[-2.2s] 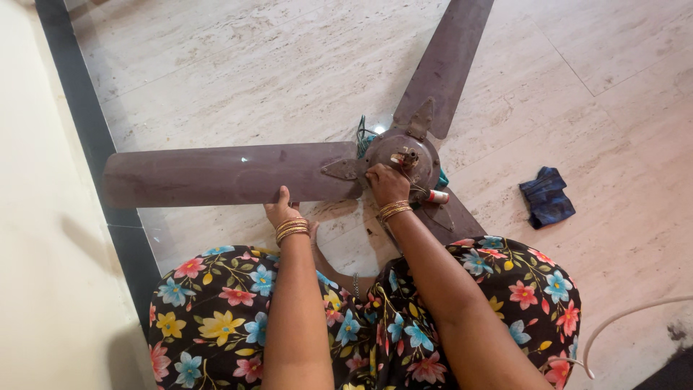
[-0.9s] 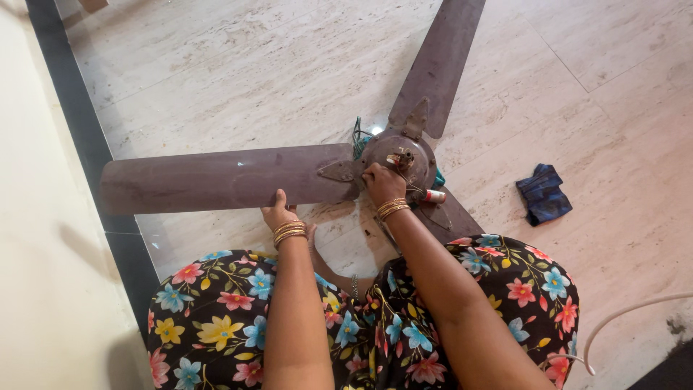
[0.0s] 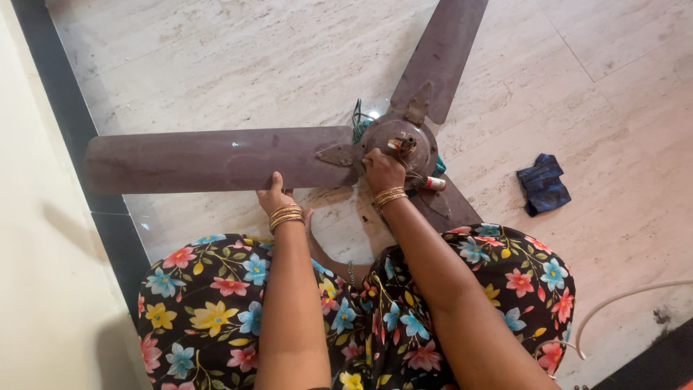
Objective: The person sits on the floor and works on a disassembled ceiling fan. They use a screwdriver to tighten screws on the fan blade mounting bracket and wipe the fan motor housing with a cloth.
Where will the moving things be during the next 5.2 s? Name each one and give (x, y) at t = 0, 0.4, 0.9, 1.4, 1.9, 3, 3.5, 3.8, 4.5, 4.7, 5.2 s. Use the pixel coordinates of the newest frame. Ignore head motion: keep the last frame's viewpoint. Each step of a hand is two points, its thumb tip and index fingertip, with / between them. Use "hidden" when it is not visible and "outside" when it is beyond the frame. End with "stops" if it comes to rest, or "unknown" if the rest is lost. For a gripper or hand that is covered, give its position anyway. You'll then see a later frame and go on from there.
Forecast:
brown ceiling fan blade: (222, 160) (220, 163) (221, 163) (224, 166) (224, 165) (240, 174) (255, 181) (258, 179) (263, 171) stops
thin screwdriver: (383, 220) (383, 220) (383, 220) (383, 220) (383, 220) hidden (390, 211) (400, 205) stops
left hand: (277, 173)/(270, 174) (277, 174)/(268, 175) (277, 174)/(271, 176) (279, 177)/(270, 178) (281, 176)/(273, 178) (286, 183)/(279, 185) (292, 192)/(285, 201) (292, 190)/(279, 202) (267, 170)/(251, 160) (288, 172)/(271, 158) (296, 176)/(279, 162)
right hand: (364, 159)/(370, 159) (363, 160)/(369, 160) (362, 162)/(369, 156) (364, 159)/(370, 160) (366, 161)/(367, 159) (361, 216)/(361, 211) (399, 214)/(399, 216) (406, 212)/(406, 213) (402, 211)/(405, 207) (400, 214)/(404, 214) (403, 216)/(406, 215)

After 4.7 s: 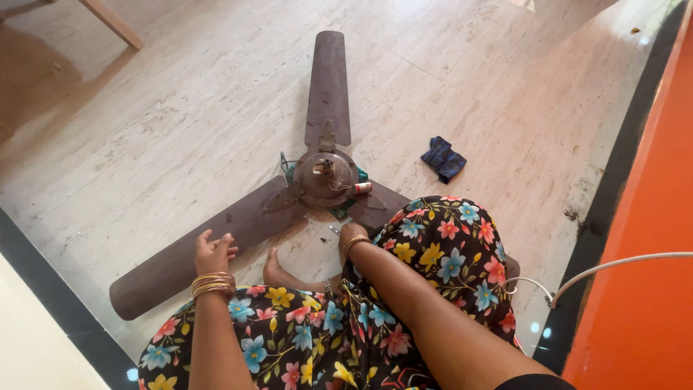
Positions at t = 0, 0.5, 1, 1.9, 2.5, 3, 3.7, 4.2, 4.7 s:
brown ceiling fan blade: (208, 244) (208, 244) (208, 244) (208, 244) (203, 261) (199, 262) (196, 264) stops
thin screwdriver: (335, 230) (337, 231) (340, 230) (298, 202) (293, 203) (287, 205) hidden hidden hidden
left hand: (228, 236)/(211, 231) (235, 236)/(218, 231) (236, 238)/(219, 230) (252, 236)/(239, 227) (250, 234)/(238, 226) (249, 234)/(238, 224) stops
right hand: (344, 239)/(348, 238) (347, 240)/(350, 239) (350, 235)/(351, 231) (316, 203)/(311, 198) (308, 205)/(315, 200) (307, 204)/(313, 198) (306, 197)/(310, 195) (303, 201)/(310, 199) (299, 193)/(304, 190)

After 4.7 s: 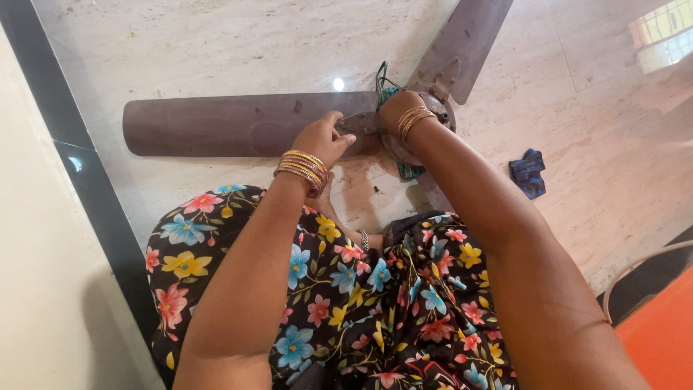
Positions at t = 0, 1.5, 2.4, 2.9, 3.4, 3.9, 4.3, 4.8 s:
brown ceiling fan blade: (252, 125) (260, 127) (277, 128) (271, 129) (258, 126) stops
small dark screw: (376, 188) (376, 188) (378, 193) (383, 184) (383, 169) (390, 160) (399, 132) (392, 122)
left hand: (352, 137)/(339, 115) (347, 145)/(330, 124) (354, 175)/(340, 153) (351, 170)/(343, 128) (348, 149)/(358, 118) stops
right hand: (393, 117)/(396, 116) (413, 173)/(408, 164) (384, 196)/(379, 193) (384, 191)/(384, 184) (385, 173)/(386, 166) (393, 164)/(393, 158) (401, 133)/(401, 125) (395, 121)/(394, 116)

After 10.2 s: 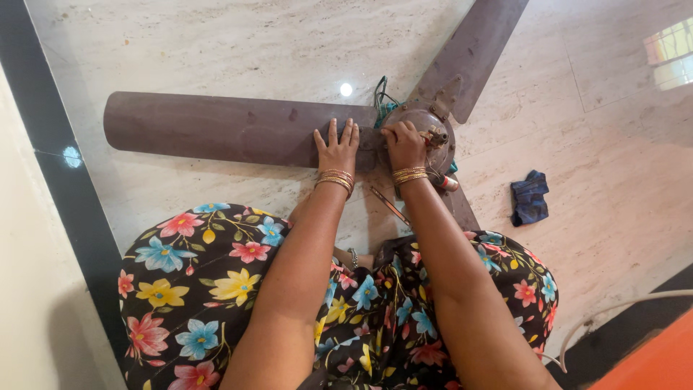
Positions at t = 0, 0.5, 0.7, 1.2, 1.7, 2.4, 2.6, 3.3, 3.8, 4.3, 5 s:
brown ceiling fan blade: (240, 131) (242, 131) (243, 131) (241, 131) (236, 130) (226, 123) stops
right hand: (383, 130)/(389, 129) (384, 130)/(386, 128) (382, 130)/(387, 129) (385, 130)/(390, 131) (397, 129)/(395, 121) (388, 129)/(388, 127) (383, 129)/(389, 130) stops

